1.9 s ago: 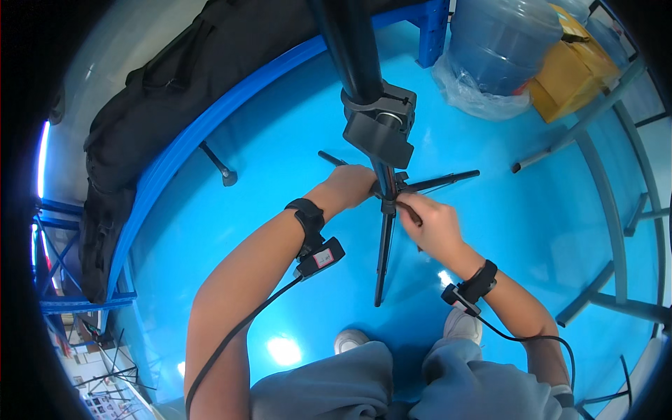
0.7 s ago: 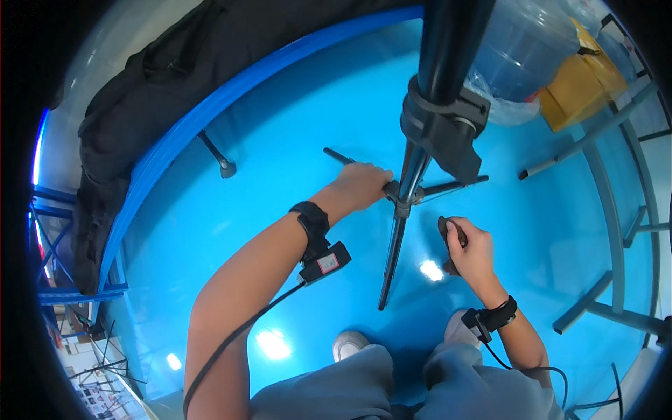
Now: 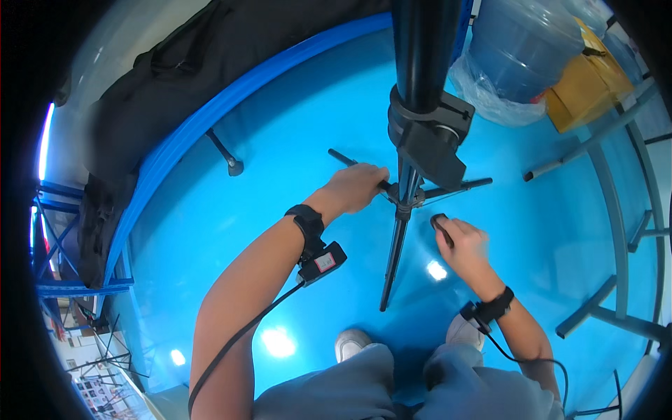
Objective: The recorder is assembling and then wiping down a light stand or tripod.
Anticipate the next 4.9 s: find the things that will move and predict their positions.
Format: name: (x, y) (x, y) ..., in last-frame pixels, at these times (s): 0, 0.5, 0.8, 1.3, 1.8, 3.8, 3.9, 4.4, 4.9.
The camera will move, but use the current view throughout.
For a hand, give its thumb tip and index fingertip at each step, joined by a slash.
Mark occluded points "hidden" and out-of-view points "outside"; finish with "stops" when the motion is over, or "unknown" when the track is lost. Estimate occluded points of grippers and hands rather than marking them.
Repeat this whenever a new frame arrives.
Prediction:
brown cleaning cloth: (441, 228) (417, 205) (416, 198) (402, 203) (411, 223) (400, 244) (401, 245) (420, 251) (405, 245)
left hand: (381, 185)/(380, 180) (381, 187)/(381, 180) (378, 185)/(378, 179) (380, 187)/(380, 180) (380, 188)/(378, 183) (396, 211)/(387, 217) (398, 211)/(389, 219) (410, 212)/(403, 231) (395, 211)/(389, 223)
right hand: (437, 231)/(437, 223) (416, 225)/(407, 211) (423, 221)/(417, 209) (406, 222)/(399, 206) (412, 224)/(409, 208) (438, 187)/(437, 186) stops

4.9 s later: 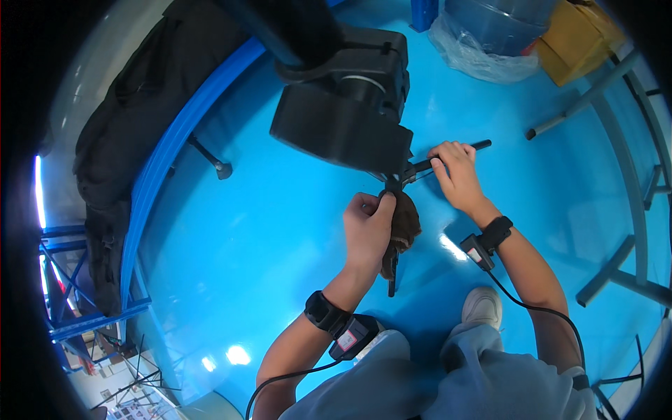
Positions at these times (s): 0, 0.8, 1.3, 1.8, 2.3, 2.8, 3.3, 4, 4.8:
brown cleaning cloth: (403, 225) (405, 228) (382, 214) (401, 216) (404, 221) (406, 212) (405, 222) (406, 233) (411, 236)
left hand: (387, 190)/(384, 204) (388, 193)/(383, 208) (351, 170)/(340, 165) (405, 176)/(401, 166) (407, 179)/(399, 166) (410, 169)/(400, 162) (399, 168)/(398, 159) (403, 181)/(400, 173) (406, 186)/(404, 182)
right hand: (434, 160)/(435, 160) (438, 164)/(439, 163) (445, 162)/(442, 160) (452, 164)/(448, 159) (453, 163)/(450, 161) (453, 161)/(451, 159) (453, 163)/(452, 160) (456, 168)/(455, 165) (457, 173)/(461, 167)

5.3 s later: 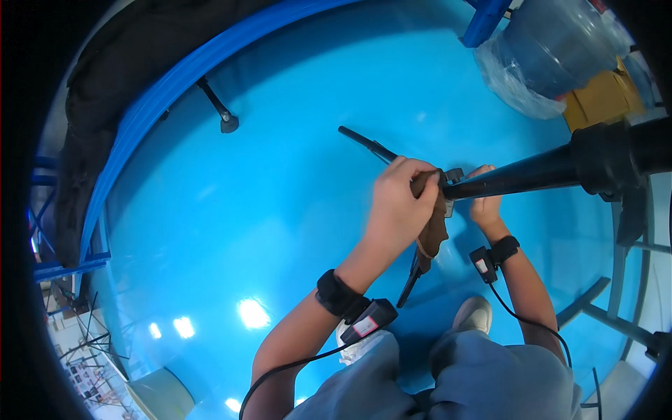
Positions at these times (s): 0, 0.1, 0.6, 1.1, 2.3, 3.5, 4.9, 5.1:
brown cleaning cloth: (433, 220) (430, 229) (429, 231) (407, 226) (447, 204) (439, 207) (443, 227) (456, 234)
left hand: (432, 182)/(428, 176) (434, 190)/(431, 181) (429, 195)/(422, 186) (400, 187)/(396, 177) (416, 218)/(404, 194) (421, 225)/(409, 210) (411, 229)/(401, 214) (413, 228)/(402, 213)
right hand: (472, 186)/(472, 179) (473, 185)/(474, 179) (473, 183)/(468, 179) (465, 174)/(462, 171) (442, 186)/(437, 179) (442, 192)/(436, 187) (445, 207)/(451, 204) (475, 210)/(480, 207)

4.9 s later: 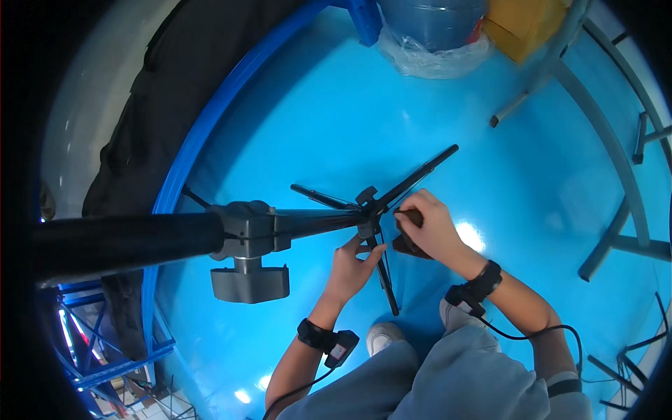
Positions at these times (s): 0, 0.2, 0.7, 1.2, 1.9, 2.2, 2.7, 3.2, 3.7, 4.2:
brown cleaning cloth: (408, 235) (428, 234) (398, 199) (415, 204) (416, 204) (416, 211) (419, 211) (425, 217) (421, 219) (405, 218)
left hand: (384, 247)/(375, 236) (383, 246)/(373, 235) (376, 255)/(366, 251) (375, 258)/(365, 254) (381, 248)/(365, 247) (378, 248)/(365, 245) (369, 251)/(360, 246) (372, 251)/(361, 249) (376, 249)/(363, 248) (371, 253)/(359, 249)
right hand: (403, 216)/(408, 211) (438, 204)/(444, 198) (407, 177)/(405, 173) (398, 224)/(395, 216) (386, 215)/(382, 206) (389, 214)/(387, 206) (385, 219)/(380, 211) (378, 207)/(378, 201) (385, 215)/(383, 212) (386, 218)/(386, 208)

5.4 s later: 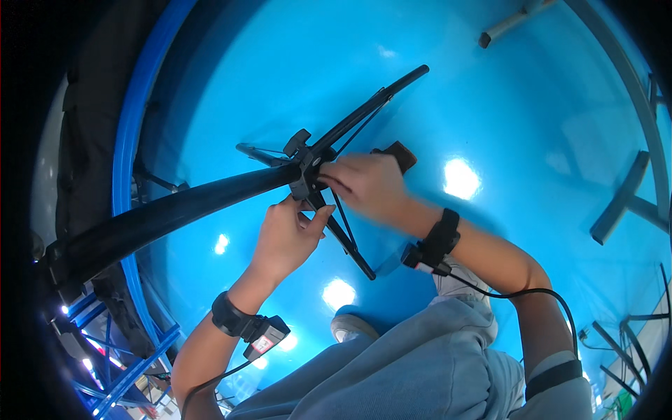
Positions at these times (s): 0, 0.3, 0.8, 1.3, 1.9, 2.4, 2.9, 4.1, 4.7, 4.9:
brown cleaning cloth: (395, 159) (399, 158) (376, 152) (421, 141) (426, 136) (431, 129) (403, 156) (396, 169) stops
right hand: (330, 175)/(329, 166) (325, 179)/(324, 168) (363, 157)/(367, 136) (419, 194)/(407, 173) (431, 178)/(415, 167) (418, 167)/(408, 154) (332, 164)/(328, 151) (331, 161)/(327, 160) (335, 158)/(337, 148) (329, 166)/(326, 155)

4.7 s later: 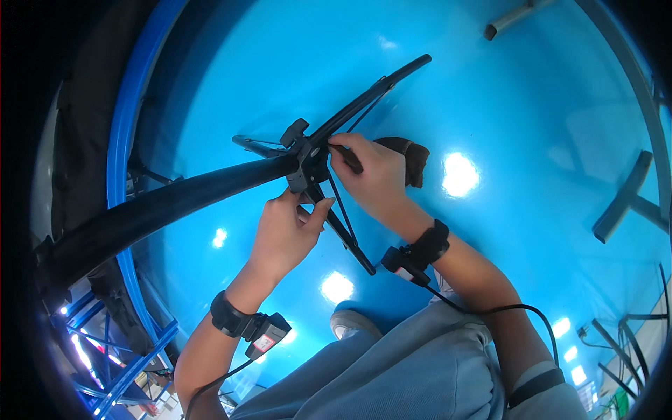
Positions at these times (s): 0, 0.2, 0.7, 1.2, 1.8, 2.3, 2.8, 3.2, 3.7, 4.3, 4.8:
right hand: (335, 150)/(337, 139) (329, 158)/(326, 147) (337, 170)/(327, 151) (337, 172)/(328, 153) (344, 168)/(330, 151) (345, 174)/(331, 159) (351, 169)/(331, 158) (343, 179)/(329, 165) (351, 188)/(324, 177) (333, 186)/(323, 176) (316, 178)/(322, 169)

